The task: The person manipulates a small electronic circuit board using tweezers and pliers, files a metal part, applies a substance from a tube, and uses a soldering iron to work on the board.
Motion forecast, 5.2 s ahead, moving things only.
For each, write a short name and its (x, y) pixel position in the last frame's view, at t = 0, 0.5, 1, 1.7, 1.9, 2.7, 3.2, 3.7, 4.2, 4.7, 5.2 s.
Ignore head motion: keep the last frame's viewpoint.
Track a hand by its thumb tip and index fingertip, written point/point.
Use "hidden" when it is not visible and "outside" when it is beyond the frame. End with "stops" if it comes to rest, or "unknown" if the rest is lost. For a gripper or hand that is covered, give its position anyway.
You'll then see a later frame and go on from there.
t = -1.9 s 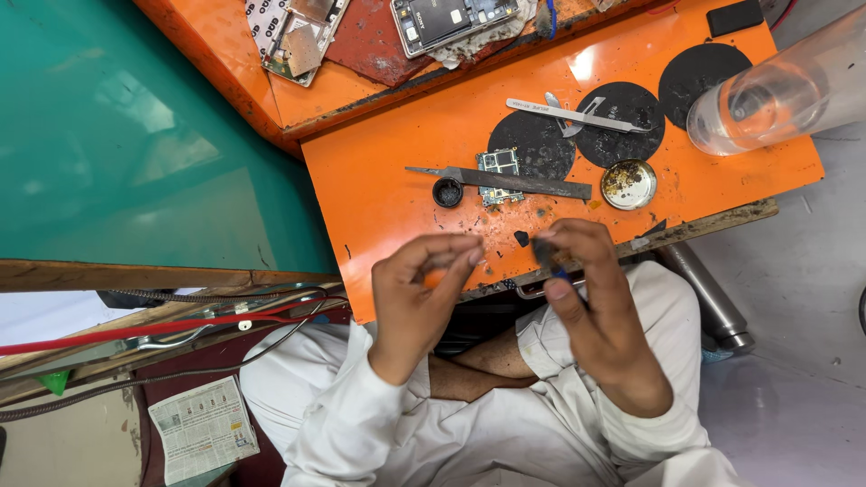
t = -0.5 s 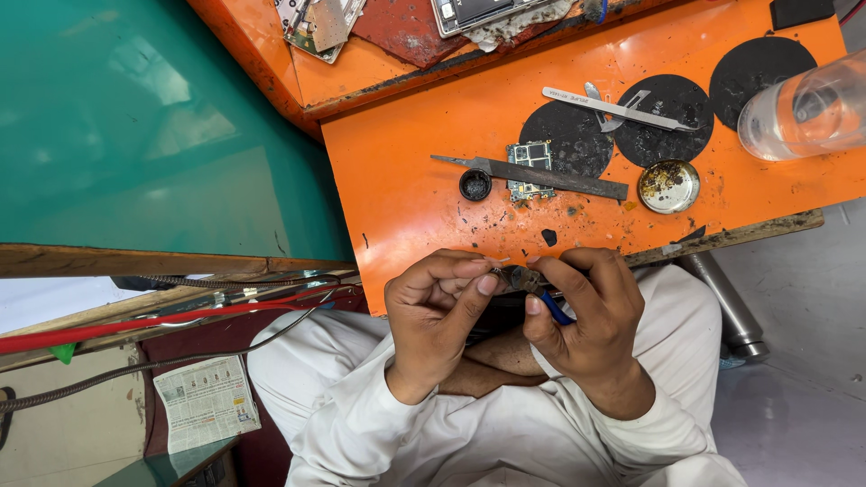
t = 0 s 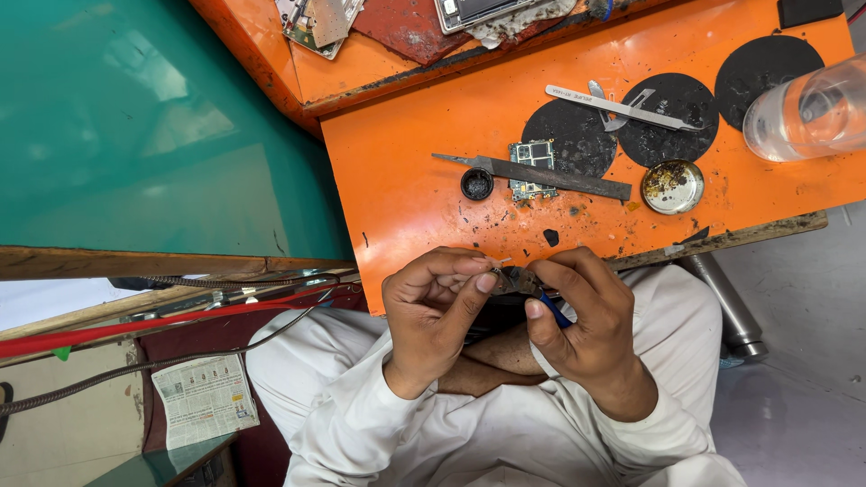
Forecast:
blue-handled cutting pliers: (544, 296) (544, 297) (536, 309) (535, 309) (535, 309) (527, 306) (527, 306) (530, 306) (543, 302) stops
tiny metal component: (494, 269) (491, 270) (493, 280) (493, 289) (492, 289) (486, 279) (482, 272) (477, 269) (495, 280) (500, 285) (501, 285)
left hand: (485, 281)/(482, 265) (485, 280)/(478, 259) (485, 291)/(478, 271) (485, 300)/(479, 277) (484, 299)/(480, 279) (482, 288)/(457, 292) (479, 284)/(440, 300) (472, 283)/(437, 294) (486, 290)/(448, 296) (490, 293)/(448, 308) (491, 297)/(451, 309)
right hand: (525, 301)/(536, 269) (532, 305)/(525, 276) (520, 312)/(530, 271) (521, 312)/(528, 275) (520, 313)/(530, 278) (511, 305)/(529, 277) (514, 311)/(522, 279) (526, 320)/(514, 284) (532, 308)/(535, 270) (525, 305)/(541, 270) (527, 305)/(543, 275)

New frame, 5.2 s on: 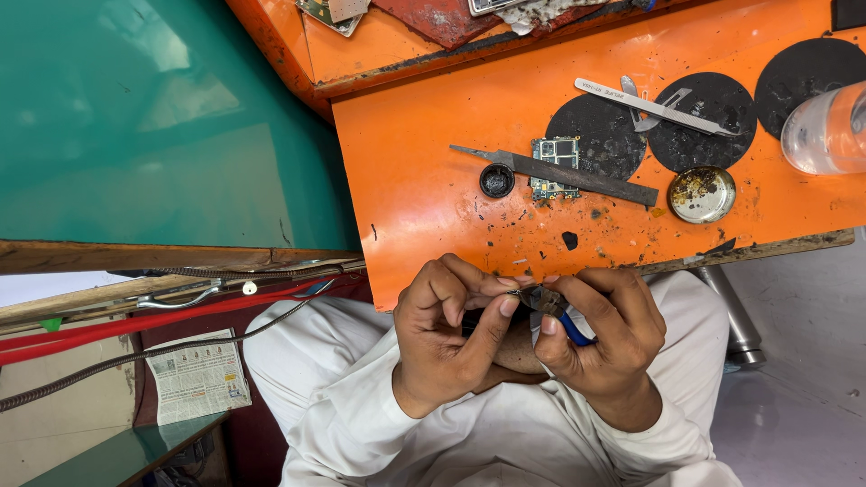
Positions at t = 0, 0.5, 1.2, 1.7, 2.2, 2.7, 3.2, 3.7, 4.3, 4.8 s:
right hand: (542, 312)/(560, 282) (544, 321)/(553, 287) (550, 316)/(557, 276) (542, 316)/(558, 279) (542, 317)/(556, 282) (535, 314)/(555, 281) (552, 324)/(543, 292) (552, 325)/(536, 287) (543, 320)/(542, 281) (530, 315)/(550, 283)

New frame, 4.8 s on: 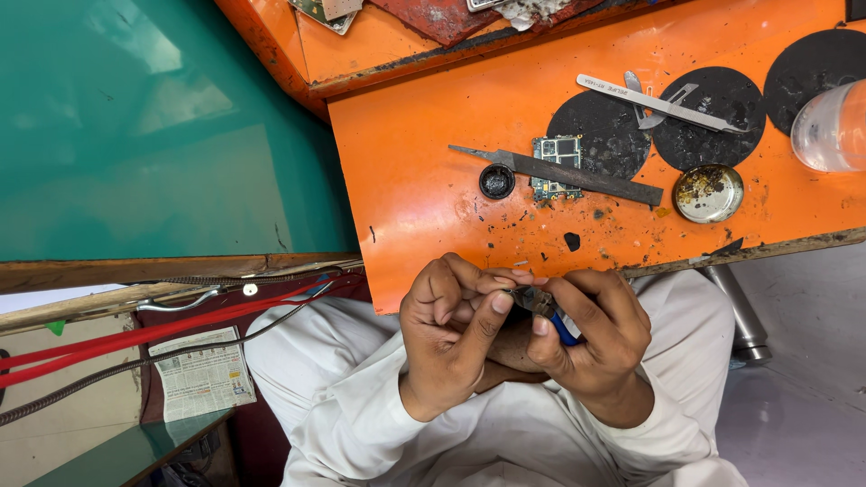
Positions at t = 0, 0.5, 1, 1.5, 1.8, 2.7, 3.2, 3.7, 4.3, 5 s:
blue-handled cutting pliers: (552, 313) (562, 302) (591, 302) (581, 312) (558, 301) (558, 298) (556, 297) (557, 299) (590, 303) (570, 304)
tiny metal component: (509, 291) (502, 275) (506, 266) (513, 274) (515, 274) (516, 272) (517, 273) (515, 271) (510, 274) (523, 280)
left hand: (502, 298)/(459, 311) (495, 284)/(466, 283) (501, 273)/(508, 255) (501, 282)/(500, 267) (501, 281)/(499, 262) (506, 285)/(506, 265) (508, 285)/(509, 273) (508, 282)/(512, 268) (502, 281)/(508, 270) (510, 287)/(515, 274)
right hand: (533, 316)/(553, 283) (558, 317)/(544, 281) (576, 319)/(561, 282) (566, 312)/(579, 275) (538, 292)/(565, 265) (530, 286)/(560, 263) (534, 285)/(561, 264) (534, 290)/(561, 269) (563, 309)/(561, 283) (546, 298)/(571, 271)

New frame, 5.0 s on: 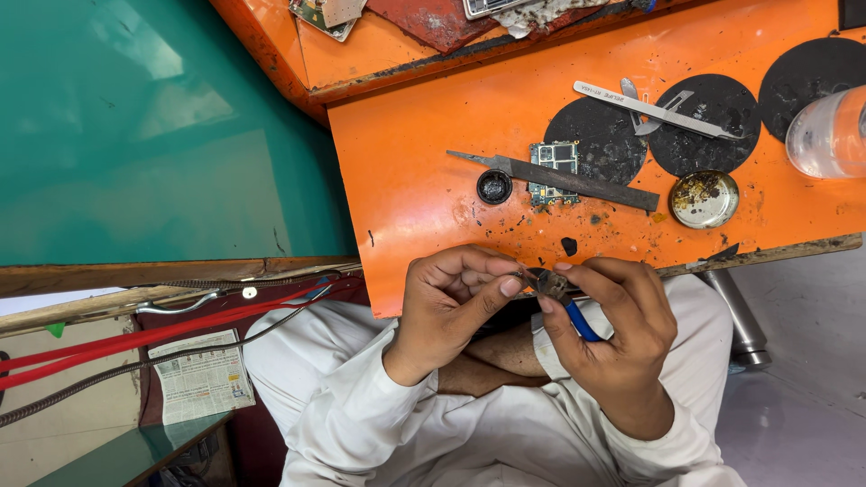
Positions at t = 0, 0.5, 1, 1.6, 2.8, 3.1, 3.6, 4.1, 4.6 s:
right hand: (543, 295)/(568, 269) (549, 297)/(568, 267) (550, 294)/(564, 264) (549, 293)/(563, 265) (543, 294)/(559, 268) (543, 303)/(557, 276) (542, 326)/(546, 293) (536, 310)/(552, 278) (537, 304)/(552, 278)

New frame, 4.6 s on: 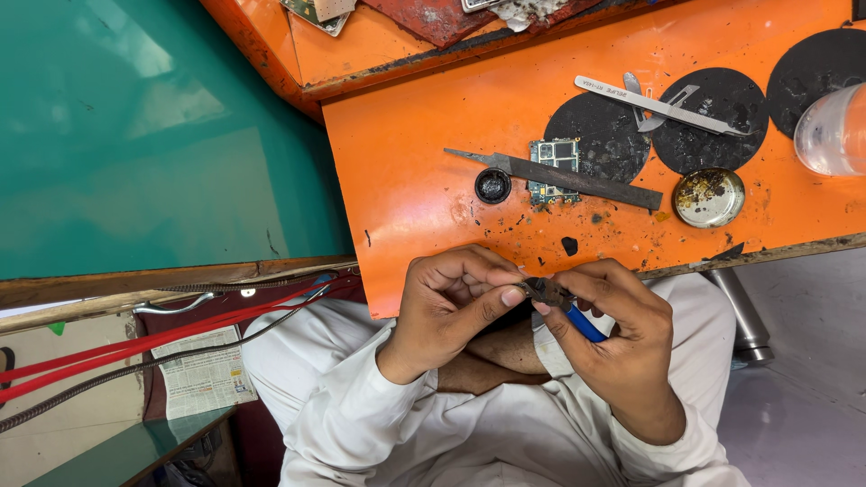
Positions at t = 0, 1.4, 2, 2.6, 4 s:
blue-handled cutting pliers: (570, 308) (666, 276) (626, 95) (634, 71) (634, 71)
left hand: (509, 295)/(511, 285) (506, 290)/(496, 285) (539, 272)/(544, 257) (550, 239)/(555, 226) (548, 228)/(546, 210)
right hand: (539, 305)/(555, 279) (663, 315)/(682, 258) (625, 125)/(635, 74) (591, 241)/(605, 238) (562, 240)/(572, 224)

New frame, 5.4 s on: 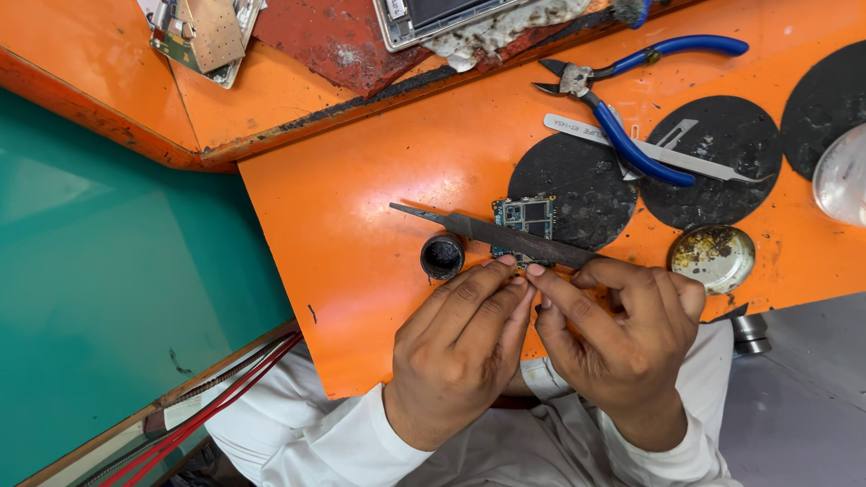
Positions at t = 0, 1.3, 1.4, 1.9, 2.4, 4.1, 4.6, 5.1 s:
left hand: (526, 291)/(517, 279) (524, 288)/(516, 269) (524, 288)/(515, 269) (527, 287)/(519, 268) (527, 292)/(523, 268) (490, 342)/(475, 338) (487, 340)/(467, 334) (470, 327)/(448, 325)
right hand: (549, 293)/(539, 269) (561, 298)/(553, 274) (561, 297)/(554, 274) (560, 300)/(559, 287) (559, 297)/(559, 287) (772, 456)/(801, 454) unknown

